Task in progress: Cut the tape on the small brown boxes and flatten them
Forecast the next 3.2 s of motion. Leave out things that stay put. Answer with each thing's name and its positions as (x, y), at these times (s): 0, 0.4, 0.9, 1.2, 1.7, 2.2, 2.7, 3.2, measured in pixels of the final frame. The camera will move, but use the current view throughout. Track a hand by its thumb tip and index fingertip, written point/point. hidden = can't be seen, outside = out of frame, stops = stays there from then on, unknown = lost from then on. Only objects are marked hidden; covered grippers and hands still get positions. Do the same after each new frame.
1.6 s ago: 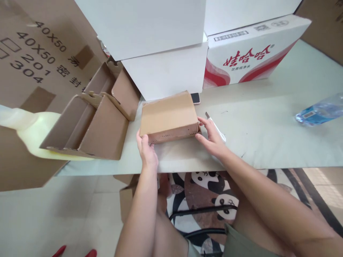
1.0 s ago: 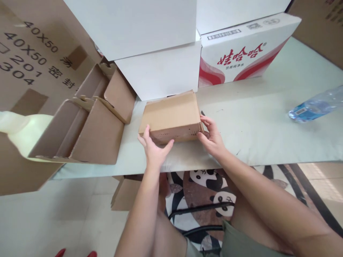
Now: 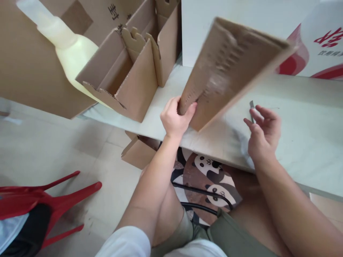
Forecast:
small brown cardboard box: (228, 71) (231, 89) (207, 77) (240, 81) (258, 79) (261, 82) (258, 80) (230, 80)
white utility knife: (252, 114) (255, 113) (259, 111) (259, 134) (255, 125) (253, 121) (245, 117) (230, 123)
left hand: (195, 102)/(184, 98) (188, 105)/(187, 95) (182, 108)/(174, 89) (199, 112)/(195, 95) (214, 115)/(212, 99) (214, 116)/(215, 103) (220, 120)/(219, 104) (219, 120)/(207, 100)
right hand: (250, 124)/(258, 111) (246, 121)/(245, 110) (258, 122)/(257, 117) (250, 139)/(255, 134) (257, 126)/(242, 128) (253, 119)/(234, 125) (236, 124)/(230, 130) (226, 127)/(225, 136)

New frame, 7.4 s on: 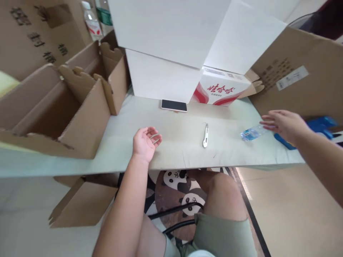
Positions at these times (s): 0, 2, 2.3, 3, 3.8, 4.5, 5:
small brown cardboard box: (83, 204) outside (256, 190) (232, 171) (236, 169) (182, 165) (226, 156)
white utility knife: (206, 136) (206, 136) (206, 136) (225, 138) (256, 190) (224, 139) (224, 139)
right hand: (267, 113)/(269, 116) (240, 200)/(235, 178) (226, 170)/(215, 159) (230, 152)/(226, 142) (271, 208)/(249, 191) (200, 175)/(192, 163) (219, 175)/(232, 146)

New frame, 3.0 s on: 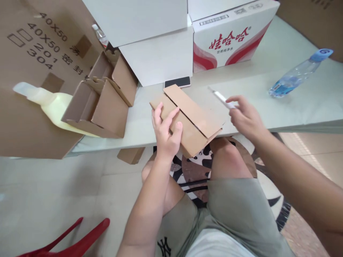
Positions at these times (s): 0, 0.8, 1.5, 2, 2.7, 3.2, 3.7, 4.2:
small brown cardboard box: (185, 121) (201, 122) (161, 129) (180, 110) (178, 130) (186, 136) (184, 159) (180, 157)
white utility knife: (224, 99) (226, 141) (220, 102) stops
left hand: (180, 121)/(179, 110) (193, 124)/(194, 111) (118, 133)/(120, 122) (150, 143)/(148, 131) (171, 159)/(164, 146) (164, 164)/(161, 158) (155, 165)/(159, 170) (145, 156)/(149, 156)
right hand: (227, 113)/(224, 103) (250, 156)/(233, 145) (192, 139)/(188, 131) (199, 134)/(215, 103) (202, 143)/(212, 120) (218, 142)/(212, 139) (231, 171)/(225, 172) (220, 161)/(222, 141)

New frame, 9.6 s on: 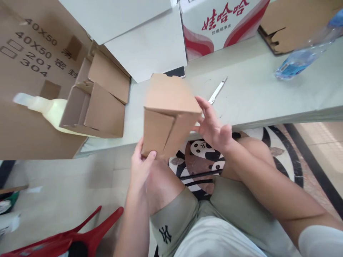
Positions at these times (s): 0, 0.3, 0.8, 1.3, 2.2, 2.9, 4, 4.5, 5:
small brown cardboard box: (169, 116) (153, 116) (160, 120) (161, 99) (176, 99) (181, 100) (178, 101) (157, 101) (172, 109)
white utility knife: (217, 91) (217, 91) (217, 91) (217, 91) (228, 74) (249, 66) (283, 72) (228, 81) (227, 81)
left hand: (158, 149)/(150, 137) (173, 142)/(172, 145) (138, 142)/(114, 109) (130, 98)/(130, 93) (162, 93)/(158, 86) (169, 96)/(166, 82) (167, 95)/(162, 83) (121, 79)/(119, 96) (149, 114)/(151, 119)
right hand: (212, 130)/(188, 98) (175, 124)/(166, 103) (188, 135)/(181, 116) (186, 93)/(178, 80) (221, 89)/(221, 70) (227, 60)/(228, 72) (258, 64)/(247, 64) (211, 104)/(208, 86) (197, 104)/(198, 84)

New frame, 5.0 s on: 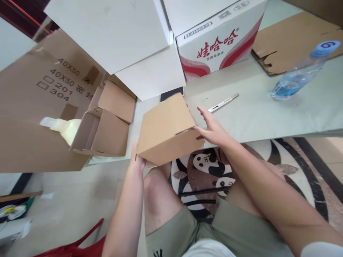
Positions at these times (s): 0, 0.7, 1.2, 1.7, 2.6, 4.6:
small brown cardboard box: (169, 131) (167, 136) (170, 141) (157, 156) (173, 146) hidden
left hand: (147, 136)/(150, 139) (155, 153)/(150, 150) (150, 168)/(150, 163) (127, 158)/(133, 156) (129, 144)/(146, 136) (155, 127)/(161, 128)
right hand: (191, 127)/(193, 108) (185, 142)/(182, 135) (191, 125)/(187, 126) (186, 139)/(185, 141) (195, 119)/(196, 122) (193, 63)/(194, 64)

